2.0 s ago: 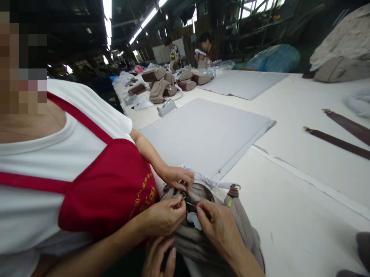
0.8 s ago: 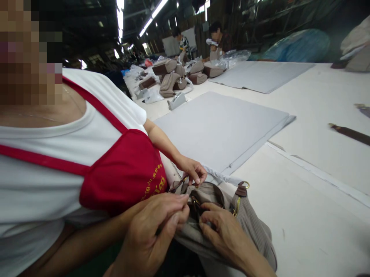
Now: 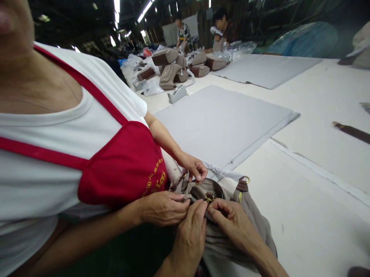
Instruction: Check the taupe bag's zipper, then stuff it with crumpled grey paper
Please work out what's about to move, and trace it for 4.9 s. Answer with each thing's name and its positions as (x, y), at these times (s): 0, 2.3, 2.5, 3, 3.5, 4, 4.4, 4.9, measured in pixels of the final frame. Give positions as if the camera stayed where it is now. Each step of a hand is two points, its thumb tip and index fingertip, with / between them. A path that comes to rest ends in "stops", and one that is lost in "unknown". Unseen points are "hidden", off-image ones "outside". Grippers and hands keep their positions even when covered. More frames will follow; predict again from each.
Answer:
taupe shoulder bag: (231, 231) (239, 230) (228, 229) (228, 225) (216, 227) (221, 229) (222, 229) (223, 233)
left hand: (198, 217)/(205, 204) (187, 192)/(195, 192) (200, 198)/(203, 196) (195, 199)/(200, 194) (186, 185)/(190, 184) (197, 188)/(203, 185) (201, 194)/(206, 192) (200, 199)/(206, 192)
right hand: (210, 207)/(213, 219) (213, 198)/(206, 201) (219, 197)/(212, 190) (209, 186)/(207, 194) (211, 193)/(209, 197) (210, 192)/(210, 198) (213, 193)/(216, 201) (213, 198)/(217, 207)

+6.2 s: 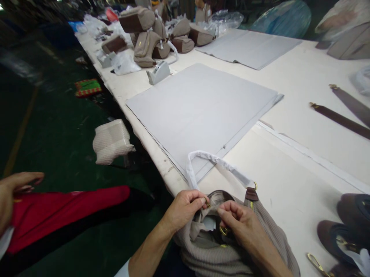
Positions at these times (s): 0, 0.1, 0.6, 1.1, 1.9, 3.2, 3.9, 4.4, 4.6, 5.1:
taupe shoulder bag: (231, 248) (233, 248) (234, 252) (231, 254) (229, 253) (227, 242) (226, 232) (223, 227) stops
left hand: (206, 201)/(210, 204) (207, 201)/(211, 203) (208, 210)/(211, 214) (210, 208)/(212, 213) (211, 210)/(218, 215) (198, 199)/(201, 203) (222, 183)/(218, 185) (226, 190)/(226, 194) (226, 193)/(227, 198) (223, 195)/(227, 200)
right hand: (217, 209)/(220, 218) (218, 210)/(221, 220) (221, 218)/(224, 233) (221, 217)/(223, 228) (220, 214)/(222, 224) (248, 222)/(250, 232) (244, 195)/(239, 190) (233, 191)/(231, 190) (232, 193)/(232, 194) (234, 194)/(230, 195)

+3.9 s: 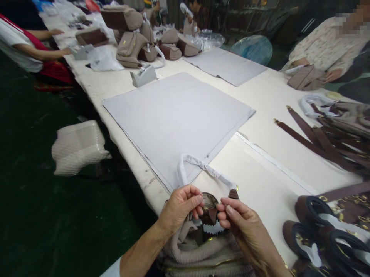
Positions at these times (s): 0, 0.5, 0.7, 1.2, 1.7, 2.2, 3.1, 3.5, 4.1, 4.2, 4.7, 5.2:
taupe shoulder bag: (208, 250) (206, 244) (206, 243) (208, 243) (211, 246) (212, 244) (213, 248) (215, 221) (217, 216) (218, 216) (227, 214) (224, 211)
coiled brown strap: (212, 219) (212, 219) (212, 219) (212, 219) (212, 219) (212, 219) (212, 219) (212, 219) (219, 189) (217, 190) (236, 169) (228, 171)
left hand: (205, 196)/(201, 198) (209, 203)/(209, 207) (209, 206)/(210, 211) (206, 208)/(210, 214) (209, 213)/(211, 217) (207, 210)/(210, 217) (175, 209)/(174, 197) (168, 180)/(171, 170) (195, 171)/(194, 167) (195, 171)/(194, 167) (198, 174)/(197, 169) (200, 170)/(197, 166)
right hand: (226, 207)/(221, 202) (215, 204)/(213, 202) (214, 206)/(214, 206) (217, 206)/(212, 207) (212, 213)/(208, 216) (212, 208)/(212, 218) (260, 237)/(261, 231) (280, 248)/(281, 242) (224, 192)/(215, 187) (220, 193)/(214, 191) (236, 169)/(231, 167) (229, 169)/(222, 167)

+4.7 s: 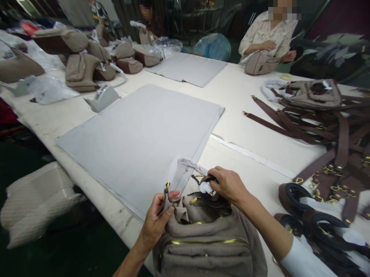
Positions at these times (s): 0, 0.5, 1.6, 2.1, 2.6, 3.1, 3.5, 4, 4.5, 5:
taupe shoulder bag: (208, 245) (206, 239) (194, 191) (200, 202) (207, 212) (207, 239) (215, 248) (209, 252) outside outside
coiled brown strap: (209, 186) (208, 182) (216, 169) (216, 169) (216, 169) (216, 169) (216, 169) (216, 169) (215, 186) (193, 213)
left hand: (171, 205)/(172, 196) (173, 197)/(173, 191) (190, 145)/(184, 145) unknown
right hand: (213, 180)/(209, 178) (210, 179)/(204, 177) (216, 216)/(232, 191) unknown

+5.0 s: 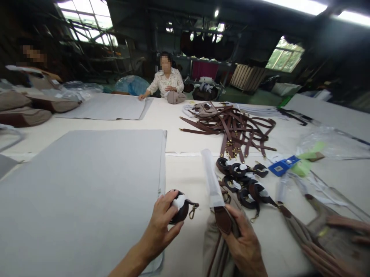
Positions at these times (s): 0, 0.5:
taupe shoulder bag: (227, 250) (37, 262)
coiled brown strap: (176, 208) (55, 229)
left hand: (175, 217)/(177, 215) (64, 241)/(66, 233)
right hand: (220, 221)/(220, 205) (60, 233)/(84, 196)

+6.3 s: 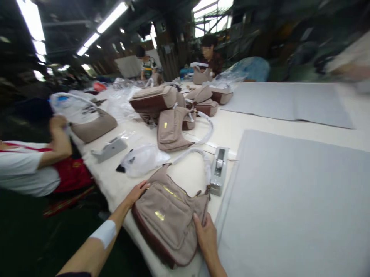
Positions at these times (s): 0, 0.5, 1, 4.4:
taupe shoulder bag: (168, 218) (164, 207) (160, 196) (160, 196)
grey paper sheet: (301, 208) (301, 208) outside (313, 245)
right hand: (196, 213)/(200, 216) (217, 256)/(223, 235) outside outside/(312, 266)

